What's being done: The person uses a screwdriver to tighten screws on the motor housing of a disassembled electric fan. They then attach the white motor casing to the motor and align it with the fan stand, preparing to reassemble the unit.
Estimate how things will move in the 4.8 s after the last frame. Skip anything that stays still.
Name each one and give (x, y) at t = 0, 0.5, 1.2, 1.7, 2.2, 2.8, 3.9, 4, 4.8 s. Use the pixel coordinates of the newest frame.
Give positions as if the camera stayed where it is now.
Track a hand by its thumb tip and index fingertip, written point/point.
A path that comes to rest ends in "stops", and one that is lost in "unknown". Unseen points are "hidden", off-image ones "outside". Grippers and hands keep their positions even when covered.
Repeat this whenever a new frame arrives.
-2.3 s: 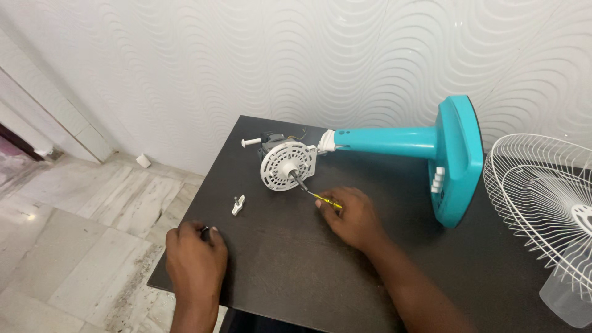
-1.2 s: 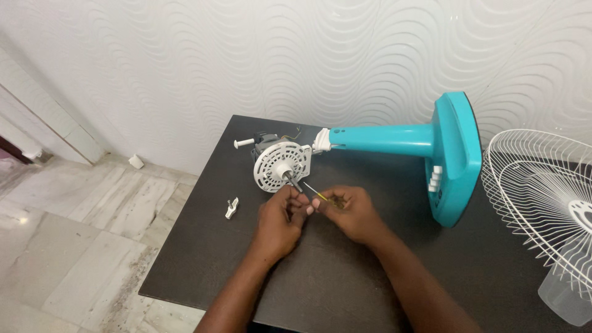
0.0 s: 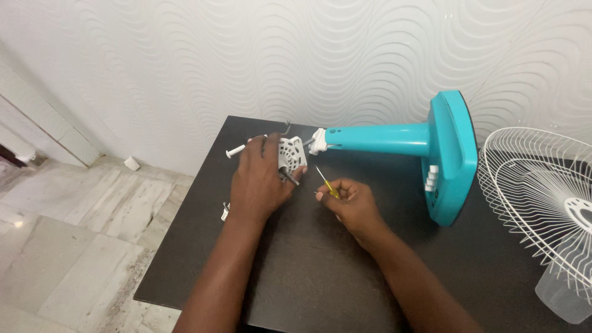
yellow-handled screwdriver: (328, 186) (331, 187) (345, 180) (342, 181) (341, 181) (342, 181) (324, 186) stops
fan motor with white perforated plate: (282, 156) (293, 163) (296, 169) (296, 174) (286, 177) (291, 178) (299, 182) stops
white wing knob bolt: (226, 212) (226, 212) (226, 212) (223, 213) (208, 204) (210, 209) stops
left hand: (303, 171)/(273, 132) (324, 177)/(265, 161) (307, 198)/(269, 175) (282, 175)/(257, 156) (277, 183)/(261, 165) (290, 186)/(264, 163) (312, 194)/(282, 158) stops
right hand: (317, 195)/(319, 194) (318, 187)/(314, 183) (328, 179)/(329, 181) (326, 179)/(328, 175) (324, 179)/(325, 175) (323, 180)/(326, 181) (315, 191)/(317, 182) stops

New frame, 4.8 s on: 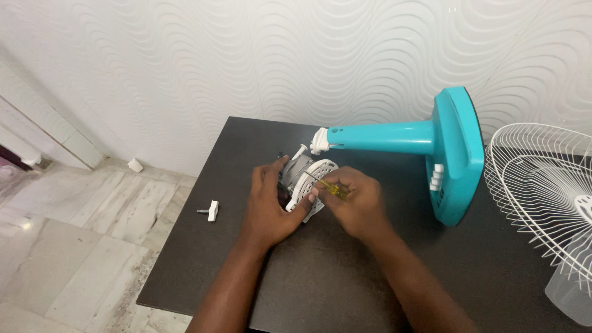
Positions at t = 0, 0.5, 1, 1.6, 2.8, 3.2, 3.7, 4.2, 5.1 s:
left hand: (314, 195)/(284, 157) (312, 195)/(285, 157) (312, 194)/(288, 164) (312, 190)/(303, 179) (309, 189)/(300, 187) (309, 190)/(300, 188) (309, 191)/(301, 189) (298, 184)/(287, 183) (302, 180)/(290, 162)
right hand: (318, 192)/(319, 185) (315, 188)/(322, 182) (316, 190)/(322, 181) (317, 189)/(323, 182) (315, 189)/(320, 182) (316, 190)/(319, 184) (318, 189)/(322, 182) (320, 189)/(322, 177) (330, 189)/(324, 172)

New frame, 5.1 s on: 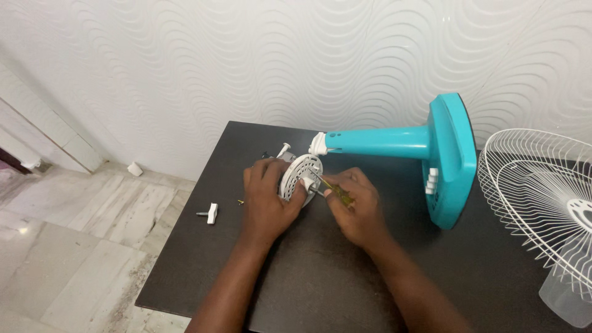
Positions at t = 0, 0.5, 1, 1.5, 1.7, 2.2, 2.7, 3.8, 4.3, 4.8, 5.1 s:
left hand: (301, 184)/(289, 166) (297, 185)/(287, 164) (295, 188)/(278, 159) stops
right hand: (329, 193)/(322, 176) (325, 194)/(326, 181) (329, 196)/(328, 182) (326, 196)/(325, 184) (328, 196)/(327, 182) (326, 185)/(335, 182) (329, 191)/(334, 181) (332, 188)/(341, 181) (328, 190)/(339, 187) (329, 187)/(342, 185) (338, 192)/(345, 181)

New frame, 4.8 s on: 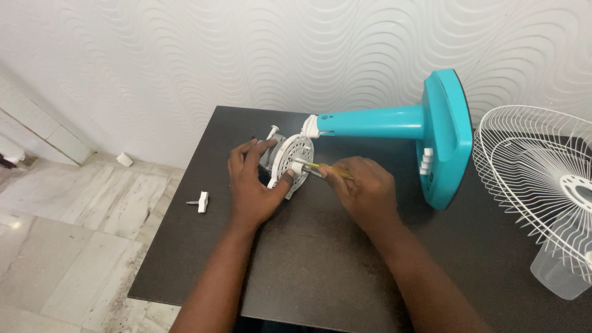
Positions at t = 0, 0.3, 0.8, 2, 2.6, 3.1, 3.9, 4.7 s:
left hand: (290, 175)/(272, 142) (291, 176)/(273, 144) (291, 174)/(272, 142) (292, 175)/(272, 143) (288, 168)/(267, 148) (289, 168)/(262, 140) (288, 167)/(262, 139) (289, 163)/(267, 144)

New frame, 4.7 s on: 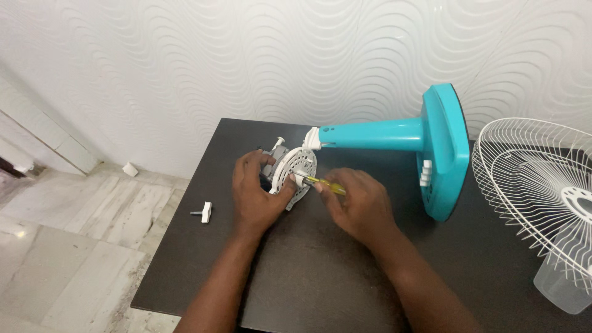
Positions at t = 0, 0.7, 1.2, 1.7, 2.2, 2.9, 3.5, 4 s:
yellow-handled screwdriver: (323, 183) (325, 186) (326, 184) (326, 184) (322, 185) (325, 183) (345, 164) (327, 178)
left hand: (292, 175)/(270, 156) (292, 177)/(270, 157) (291, 178)/(270, 158) (293, 179)/(267, 153) (294, 178)/(270, 156) (295, 184)/(274, 158) (288, 175)/(269, 165) (271, 168)/(260, 164)
right hand: (319, 187)/(329, 179) (324, 191)/(332, 183) (322, 187)/(332, 189) (320, 184)/(331, 190) (318, 188)/(330, 189) (319, 181)/(331, 189) (342, 164)/(343, 176) (316, 183)/(326, 182)

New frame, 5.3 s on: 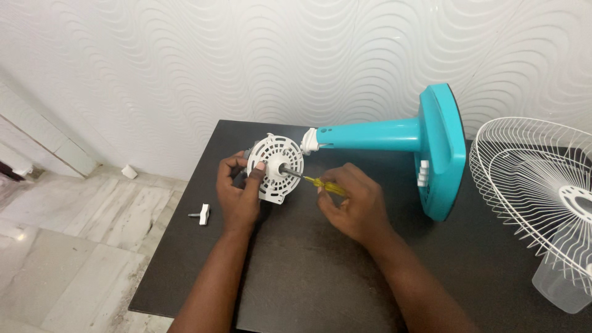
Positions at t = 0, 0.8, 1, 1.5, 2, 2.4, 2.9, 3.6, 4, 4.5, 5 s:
yellow-handled screwdriver: (320, 183) (318, 183) (321, 182) (320, 182) (328, 186) (334, 189) (339, 187) (351, 196) (339, 176) stops
fan motor with white perforated plate: (273, 167) (274, 169) (277, 169) (276, 167) (281, 172) stops
left hand: (261, 164)/(249, 163) (264, 167)/(249, 163) (270, 169)/(255, 163) (267, 168)/(253, 163) (278, 175)/(261, 168) (285, 175)/(267, 165) (286, 179)/(267, 162) (349, 211)/(350, 199) (386, 182)/(379, 163) (383, 182)/(376, 165) (385, 184)/(386, 172)
right hand: (321, 190)/(325, 180) (317, 191)/(321, 182) (318, 184)/(330, 183) (320, 184)/(340, 198) (332, 192)/(342, 185) (334, 197)/(343, 190) (335, 196)/(344, 182) (350, 180)/(353, 174) (374, 180)/(364, 169) (367, 179)/(361, 175) (385, 197)/(376, 187)

